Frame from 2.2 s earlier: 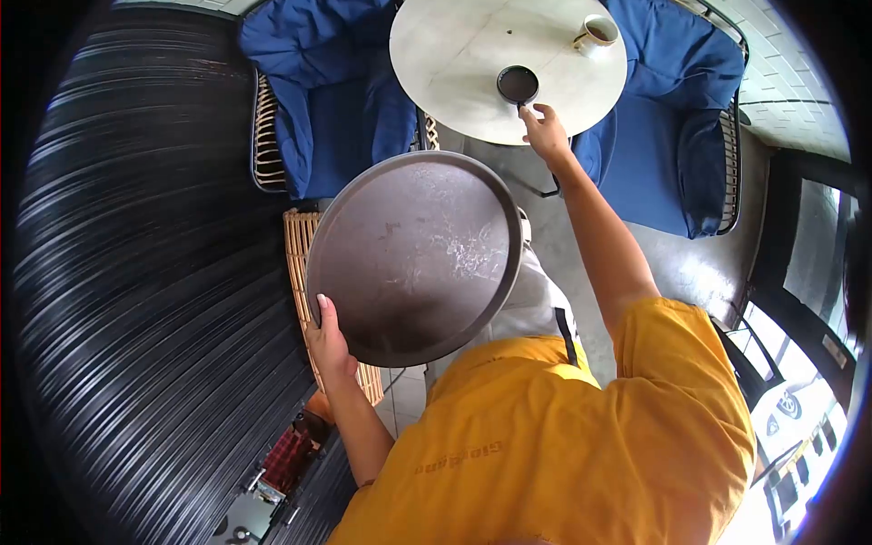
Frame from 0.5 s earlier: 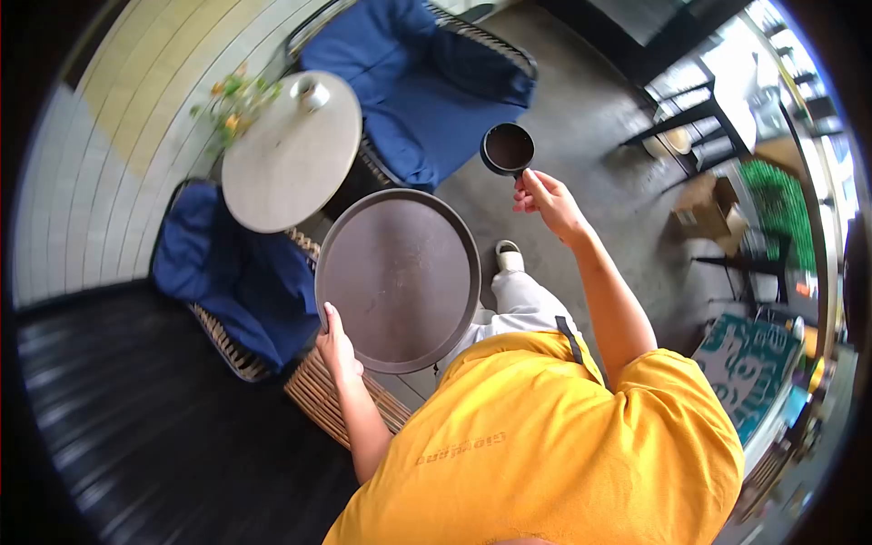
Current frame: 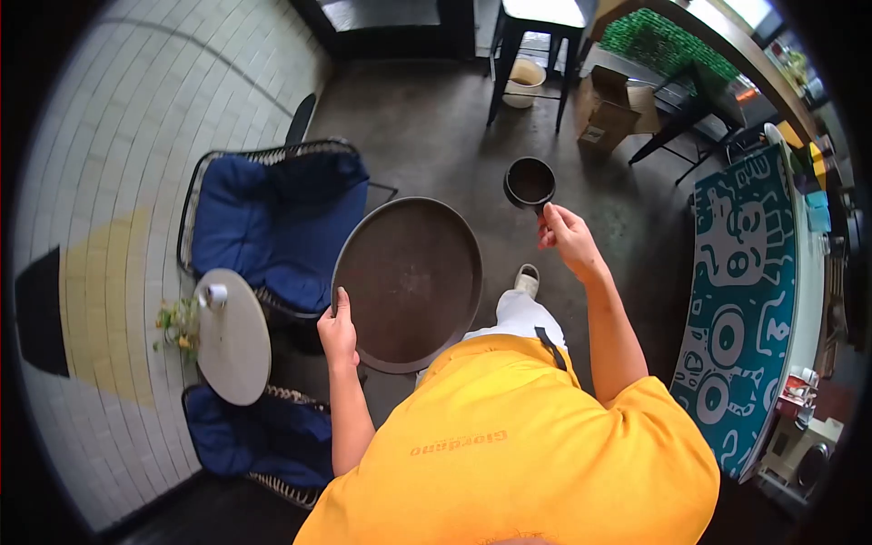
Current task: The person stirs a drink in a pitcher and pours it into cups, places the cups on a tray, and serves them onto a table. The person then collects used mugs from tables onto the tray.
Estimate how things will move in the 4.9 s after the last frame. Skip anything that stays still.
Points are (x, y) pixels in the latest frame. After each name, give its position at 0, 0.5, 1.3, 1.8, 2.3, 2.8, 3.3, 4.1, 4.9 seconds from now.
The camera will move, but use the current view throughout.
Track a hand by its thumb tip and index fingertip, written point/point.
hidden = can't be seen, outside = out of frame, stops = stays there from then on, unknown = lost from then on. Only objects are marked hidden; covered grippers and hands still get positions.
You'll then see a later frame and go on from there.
round brown serving tray: (407, 285) (521, 135) (481, 62) (500, 68) (502, 73) (524, 109) (543, 143) (446, 181) (346, 331)
black mug with tan handle: (529, 183) (618, 97) (539, 48) (538, 49) (536, 51) (535, 52) (539, 59) (407, 152) (316, 348)
left hand: (339, 288)/(354, 296) (465, 114)/(469, 136) (444, 59)/(450, 73) (475, 67)/(483, 78) (479, 70)/(485, 85) (497, 117)/(505, 141) (530, 190)/(525, 203) (458, 264)/(456, 255) (378, 412)/(382, 390)
right hand: (546, 205)/(537, 224) (625, 116)/(616, 132) (543, 57)/(538, 63) (541, 54)/(545, 55) (540, 52)/(544, 55) (546, 59)/(546, 67) (557, 59)/(567, 77) (431, 129)/(437, 140) (249, 218)/(260, 221)

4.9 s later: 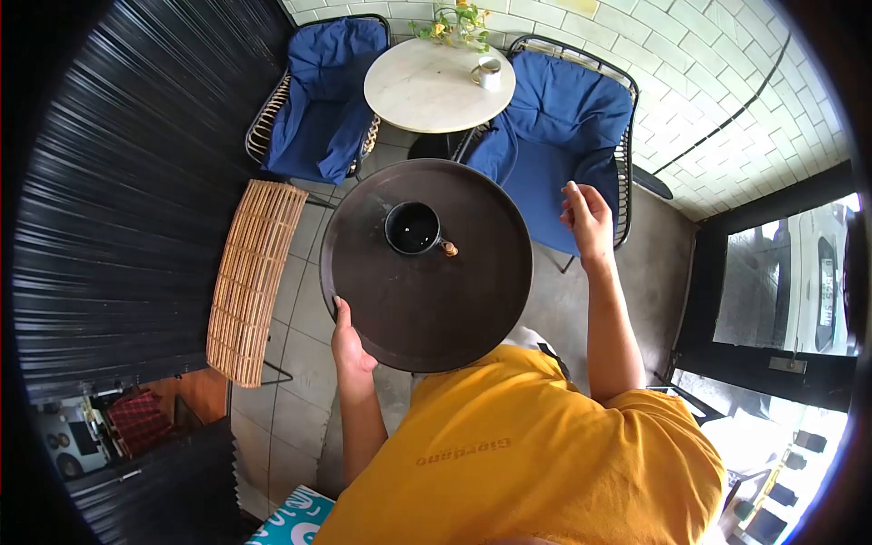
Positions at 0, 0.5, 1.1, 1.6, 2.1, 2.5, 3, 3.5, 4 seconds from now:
round brown serving tray: (426, 264) (385, 192) (409, 135) (414, 137) (438, 165) (489, 256) (594, 378) (642, 425) (630, 407)
black mug with tan handle: (411, 229) (367, 165) (386, 131) (388, 132) (418, 145) (489, 224) (615, 357) (652, 405) (630, 395)
white mug with gold handle: (488, 74) (488, 74) (488, 74) (495, 70) (542, 95) (629, 249) (648, 448) (657, 462) (660, 433)
left hand: (339, 297)/(361, 291) (304, 222)/(326, 221) (340, 152)/(357, 159) (351, 155)/(366, 161) (361, 179)/(380, 184) (413, 238)/(422, 243) (562, 328)/(559, 331) (637, 402)/(631, 401) (629, 394)/(619, 389)
right hand: (568, 185)/(562, 192) (502, 111)/(506, 114) (467, 80)/(478, 79) (481, 79)/(479, 83) (533, 112)/(527, 113) (619, 267)/(613, 265) (635, 450)/(627, 446) (648, 461)/(641, 460) (660, 435)/(655, 438)

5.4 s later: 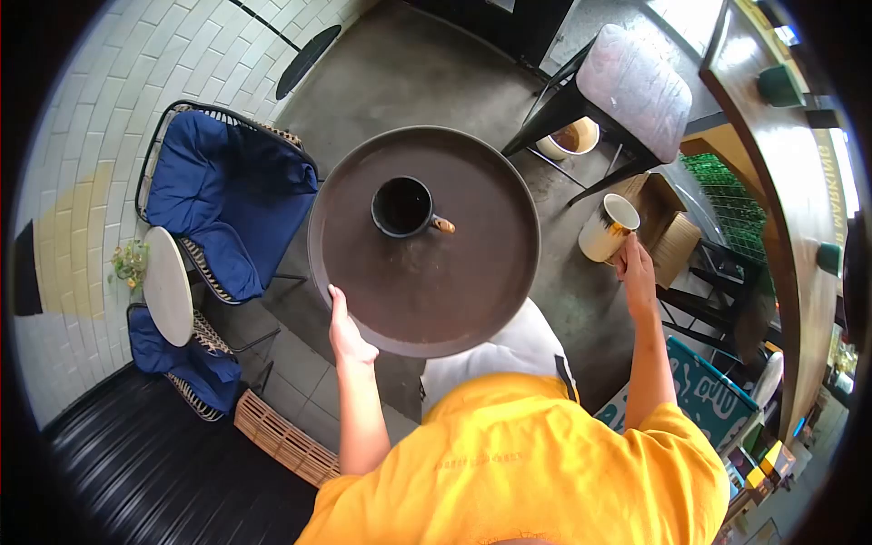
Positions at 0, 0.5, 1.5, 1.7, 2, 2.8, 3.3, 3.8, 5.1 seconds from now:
round brown serving tray: (424, 241) (432, 261) (409, 308) (397, 327) (352, 354) (287, 432) (363, 527) outside outside
black mug with tan handle: (403, 207) (412, 206) (380, 253) (370, 272) (326, 306) (246, 402) (326, 524) outside outside
white mug with gold handle: (609, 228) (465, 326) (384, 348) (367, 364) (332, 388) (295, 470) (381, 544) outside outside
left hand: (332, 285)/(355, 278) (333, 307)/(363, 288) (304, 350)/(339, 327) (295, 348)/(327, 329) (261, 375)/(285, 354) (307, 501)/(297, 480) outside outside outside
right hand: (630, 232)/(622, 258) (505, 355)/(507, 362) (519, 180)/(509, 173) (444, 171)/(419, 192) (364, 239)/(367, 214) (230, 329)/(236, 314) (288, 485)/(291, 476) outside outside

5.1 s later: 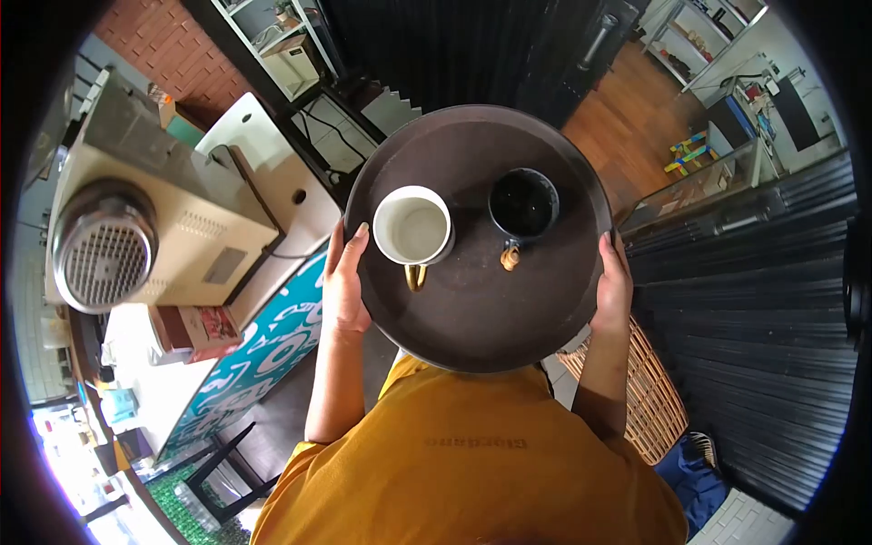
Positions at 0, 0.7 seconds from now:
round brown serving tray: (478, 238) (424, 40)
black mug with tan handle: (523, 206) (426, 22)
white mug with gold handle: (414, 228) (375, 52)
left hand: (357, 232)/(357, 211) (337, 77)/(338, 75)
right hand: (608, 234)/(595, 219) (489, 5)/(477, 10)

